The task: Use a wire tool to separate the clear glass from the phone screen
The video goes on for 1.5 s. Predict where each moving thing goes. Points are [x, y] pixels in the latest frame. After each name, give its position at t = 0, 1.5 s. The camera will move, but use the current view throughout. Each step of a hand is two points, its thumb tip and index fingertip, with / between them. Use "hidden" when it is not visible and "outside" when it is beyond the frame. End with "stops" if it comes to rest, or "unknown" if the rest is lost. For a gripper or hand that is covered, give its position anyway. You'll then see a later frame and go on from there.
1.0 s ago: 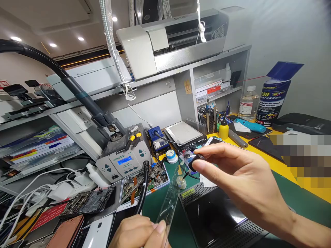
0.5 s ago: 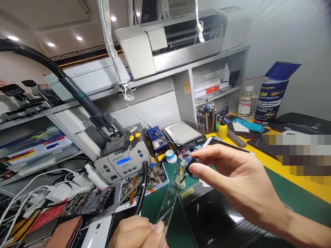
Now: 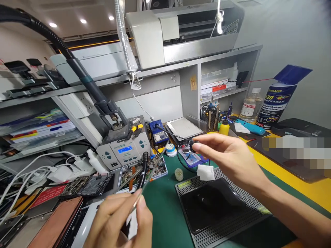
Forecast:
clear glass screen panel: [144, 186] [135, 181]
black bottle cap with applicator brush: [193, 147] [177, 159]
left hand: [137, 198]/[140, 196] [129, 198]/[131, 200]
right hand: [191, 149]/[190, 145] [175, 163]/[174, 161]

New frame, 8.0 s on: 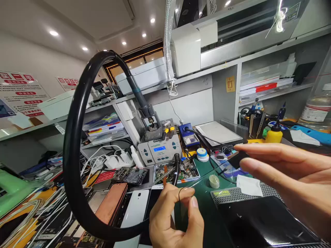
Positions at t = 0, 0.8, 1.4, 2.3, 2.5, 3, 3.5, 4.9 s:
clear glass screen panel: [198, 185] [198, 211] [201, 210] [187, 179] [186, 178] [187, 182] [170, 178] [196, 192]
black bottle cap with applicator brush: [237, 160] [206, 192] [208, 192] [228, 170] [227, 170] [224, 171] [239, 162] [218, 175]
left hand: [188, 196]/[191, 193] [193, 204]/[204, 204] [195, 204]/[206, 209] [184, 190]/[180, 188] [183, 189]/[179, 187] [177, 184]/[175, 183] [173, 188]/[171, 184] [191, 191]/[208, 198]
right hand: [237, 166]/[242, 146] [211, 197]/[202, 183] [215, 196]/[207, 183] [233, 182]/[230, 164] [233, 184]/[231, 167] [229, 183]/[223, 166] [242, 157]/[238, 155] [212, 166]/[206, 180]

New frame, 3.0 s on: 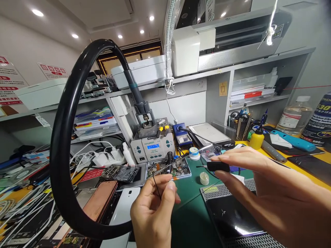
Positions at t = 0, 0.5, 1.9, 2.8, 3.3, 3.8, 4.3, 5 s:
clear glass screen panel: [181, 178] [165, 173] [190, 186] [193, 183] [193, 188] [171, 178] [169, 179] [170, 182]
black bottle cap with applicator brush: [217, 166] [230, 159] [210, 171] [208, 179] [209, 192] [217, 158] [205, 162] [204, 162]
left hand: [172, 179]/[169, 179] [168, 183]/[166, 179] [185, 186]/[202, 191] [193, 199]/[208, 195] [182, 178]/[180, 178] [163, 170]/[162, 169] [163, 176]/[162, 173] [165, 178]/[165, 176]
right hand: [221, 177]/[217, 161] [233, 154]/[230, 152] [206, 162]/[199, 175] [207, 185]/[203, 180] [208, 202]/[202, 195] [215, 159]/[214, 160] [206, 168]/[205, 168] [204, 169]/[204, 168]

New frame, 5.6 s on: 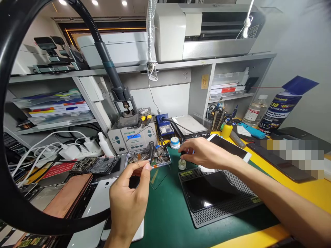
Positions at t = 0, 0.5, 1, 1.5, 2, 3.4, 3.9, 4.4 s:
clear glass screen panel: [155, 167] [172, 149] [192, 155] [188, 161] [189, 159] hidden [186, 159] [186, 161]
black bottle cap with applicator brush: [183, 149] [206, 129] [231, 136] [212, 149] [208, 151] [217, 139] [219, 142] [214, 146]
left hand: [149, 167]/[147, 165] [170, 142]/[167, 145] [189, 151]/[188, 155] [183, 155]/[185, 157] [185, 156]/[187, 159] unknown
right hand: [183, 157]/[179, 156] [203, 130]/[199, 131] [229, 142]/[235, 130] [212, 154]/[216, 143] [208, 158]/[210, 146] [216, 146]/[222, 133] [218, 149]/[222, 136] [215, 151]/[215, 140]

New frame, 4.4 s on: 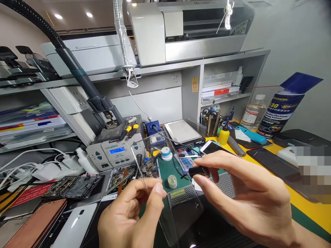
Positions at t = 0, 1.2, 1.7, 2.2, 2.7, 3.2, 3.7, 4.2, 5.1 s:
clear glass screen panel: [167, 187] hidden [164, 185] [161, 185] [159, 183] [155, 181] [151, 182] [142, 181] [136, 179]
black bottle cap with applicator brush: [198, 172] [204, 161] [191, 176] [190, 183] [192, 178] [193, 179] [192, 181] [191, 185] [191, 188]
right hand: [200, 177]/[198, 164] [203, 169]/[205, 157] [197, 181]/[187, 175] [198, 184]/[186, 179] [198, 180]/[187, 173] [200, 180]/[190, 174] [199, 183]/[190, 177] [197, 185]/[189, 180] [198, 187]/[188, 183]

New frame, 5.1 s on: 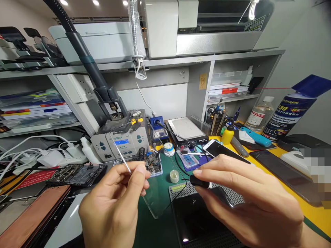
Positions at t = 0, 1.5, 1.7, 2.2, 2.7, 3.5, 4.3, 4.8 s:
clear glass screen panel: [142, 169] [145, 166] [152, 168] [158, 179] [158, 181] stops
black bottle cap with applicator brush: [199, 182] [203, 179] [198, 175] [196, 169] [194, 170] [190, 175] [195, 175] [191, 170]
left hand: [142, 164]/[141, 168] [147, 162]/[147, 166] [155, 163]/[154, 165] [164, 170]/[161, 172] [165, 172]/[164, 175] [166, 171]/[162, 175] [164, 170]/[162, 174] [166, 172]/[163, 177]
right hand: [206, 182]/[197, 177] [207, 182]/[199, 175] [205, 177]/[197, 169] [199, 172]/[195, 165] [199, 173]/[194, 167] [196, 178]/[188, 173] [198, 180]/[193, 171] [193, 175]/[193, 162]

